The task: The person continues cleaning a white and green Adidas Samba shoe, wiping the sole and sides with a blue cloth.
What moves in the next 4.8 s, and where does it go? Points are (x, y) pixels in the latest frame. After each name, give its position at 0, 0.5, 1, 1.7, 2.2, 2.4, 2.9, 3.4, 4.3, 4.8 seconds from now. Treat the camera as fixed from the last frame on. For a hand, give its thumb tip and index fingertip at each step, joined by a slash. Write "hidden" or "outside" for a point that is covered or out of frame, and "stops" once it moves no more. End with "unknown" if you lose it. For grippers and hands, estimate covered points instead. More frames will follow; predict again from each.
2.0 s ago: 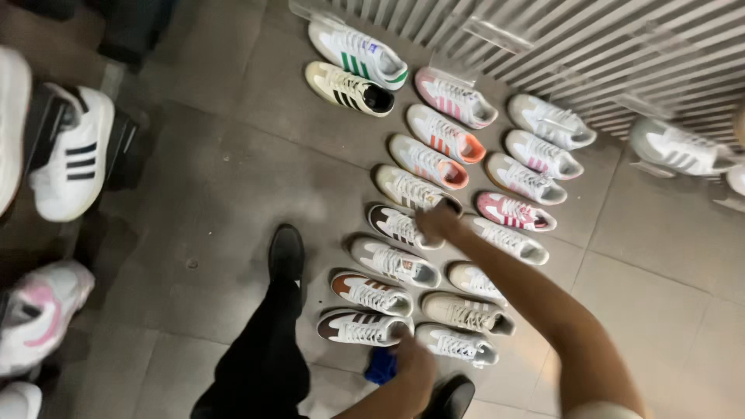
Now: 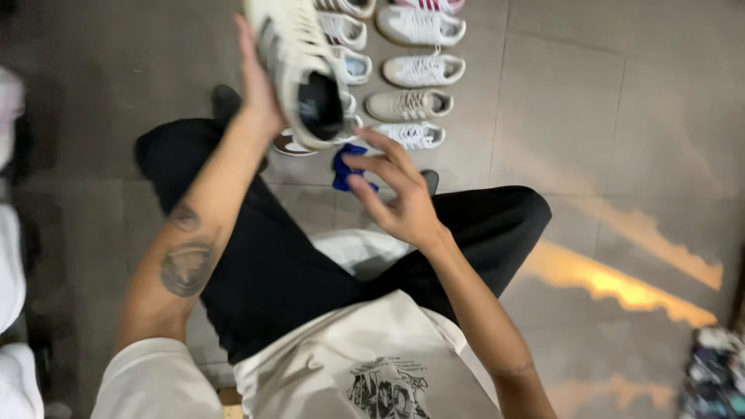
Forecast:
cream sneaker with black stripes: (296, 61) (370, 147) (302, 123) (338, 128) (341, 187) (328, 201) (330, 223) (300, 188) (344, 226) (359, 229)
blue cloth: (347, 168) (346, 175) (344, 183) (480, 216) (508, 291) (450, 299) (407, 275) (328, 275) (400, 274) (359, 273)
left hand: (238, 2)/(295, 3) (304, 48)/(319, 53) (261, 56)/(297, 67) (116, 376)/(235, 296) outside/(320, 336) outside/(329, 348) outside/(358, 358) outside/(268, 328) outside/(299, 371) outside
right hand: (356, 177)/(353, 156) (385, 117)/(385, 126) (315, 153)/(312, 135) (487, 296)/(565, 270) outside outside outside outside outside outside

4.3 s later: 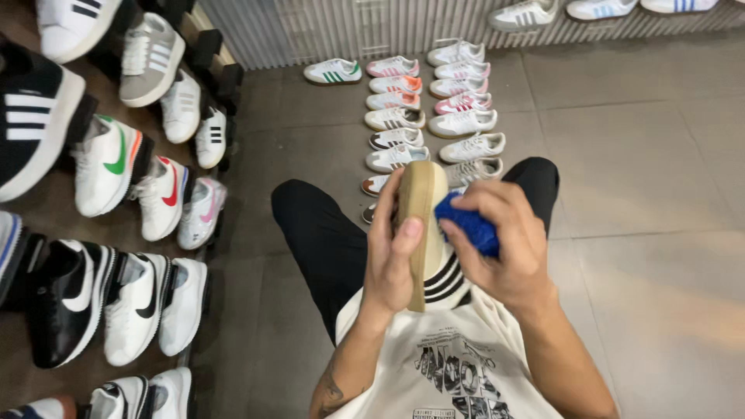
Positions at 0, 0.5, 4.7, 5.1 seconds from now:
cream sneaker with black stripes: (428, 241) (402, 249) (385, 195) (394, 216)
blue cloth: (469, 225) (395, 211) (358, 261) (406, 231)
left hand: (401, 222)/(389, 170) (348, 215)/(362, 162) (354, 211)/(378, 171) (358, 192)/(373, 161)
right hand: (436, 236)/(446, 211) (381, 232)/(375, 192) (401, 290)/(398, 264) (389, 251)/(374, 231)

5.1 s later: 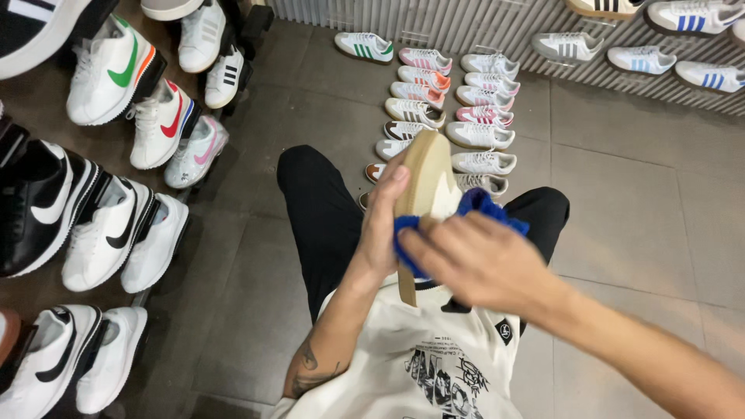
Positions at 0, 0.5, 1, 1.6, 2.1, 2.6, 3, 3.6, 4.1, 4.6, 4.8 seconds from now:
cream sneaker with black stripes: (428, 209) (446, 252) (424, 220) (434, 242) (441, 252) (413, 221) (415, 238) (431, 238) (428, 236) (416, 212) (437, 254)
blue cloth: (448, 230) (454, 206) (418, 253) (442, 244) (474, 206) (421, 253) (428, 220) (444, 223) (431, 243) (461, 224) (438, 227)
left hand: (399, 175)/(419, 147) (405, 189)/(438, 159) (400, 176)/(431, 154) (409, 169)/(437, 142) (406, 171)/(439, 150) (386, 175)/(411, 148) (377, 186)/(407, 152) (384, 195)/(422, 159) (385, 195)/(426, 167) (380, 187)/(404, 151) (384, 191)/(416, 155)
right hand: (425, 246)/(412, 221) (446, 229)/(433, 196) (421, 248)/(411, 216) (440, 234)/(433, 212) (444, 219)/(451, 201) (411, 242)/(420, 226) (416, 224)/(408, 205) (434, 239)/(418, 215) (425, 230)/(419, 208) (417, 258)/(404, 240) (425, 228)/(406, 214)

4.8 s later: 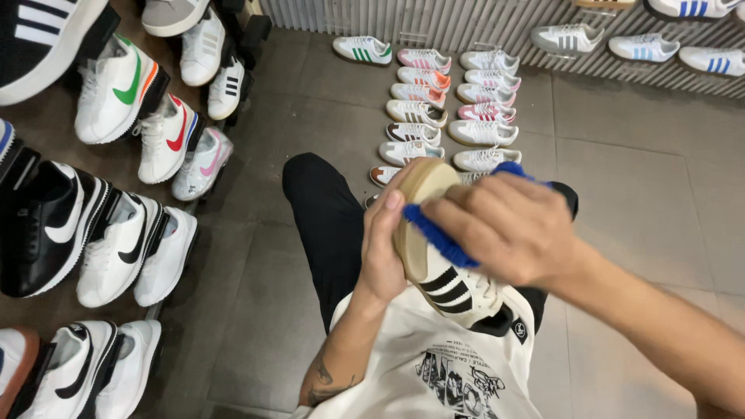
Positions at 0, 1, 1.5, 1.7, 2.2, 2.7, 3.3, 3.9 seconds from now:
cream sneaker with black stripes: (448, 258) (445, 260) (441, 271) (444, 274) (440, 288) (414, 281) (399, 257) (424, 282)
blue cloth: (448, 233) (467, 227) (456, 237) (448, 233) (501, 235) (478, 270) (458, 263) (491, 236)
left hand: (392, 198)/(422, 161) (396, 185)/(445, 170) (394, 190)/(446, 194) (408, 205)/(453, 184) (401, 185)/(453, 191) (358, 164)/(399, 162) (362, 152)/(385, 162) (429, 194)/(442, 188)
right hand: (435, 234)/(415, 221) (449, 222)/(448, 206) (437, 228)/(432, 211) (447, 238)/(429, 217) (468, 223)/(472, 207) (446, 247)/(451, 237) (444, 265)/(453, 236) (459, 226)/(472, 214)

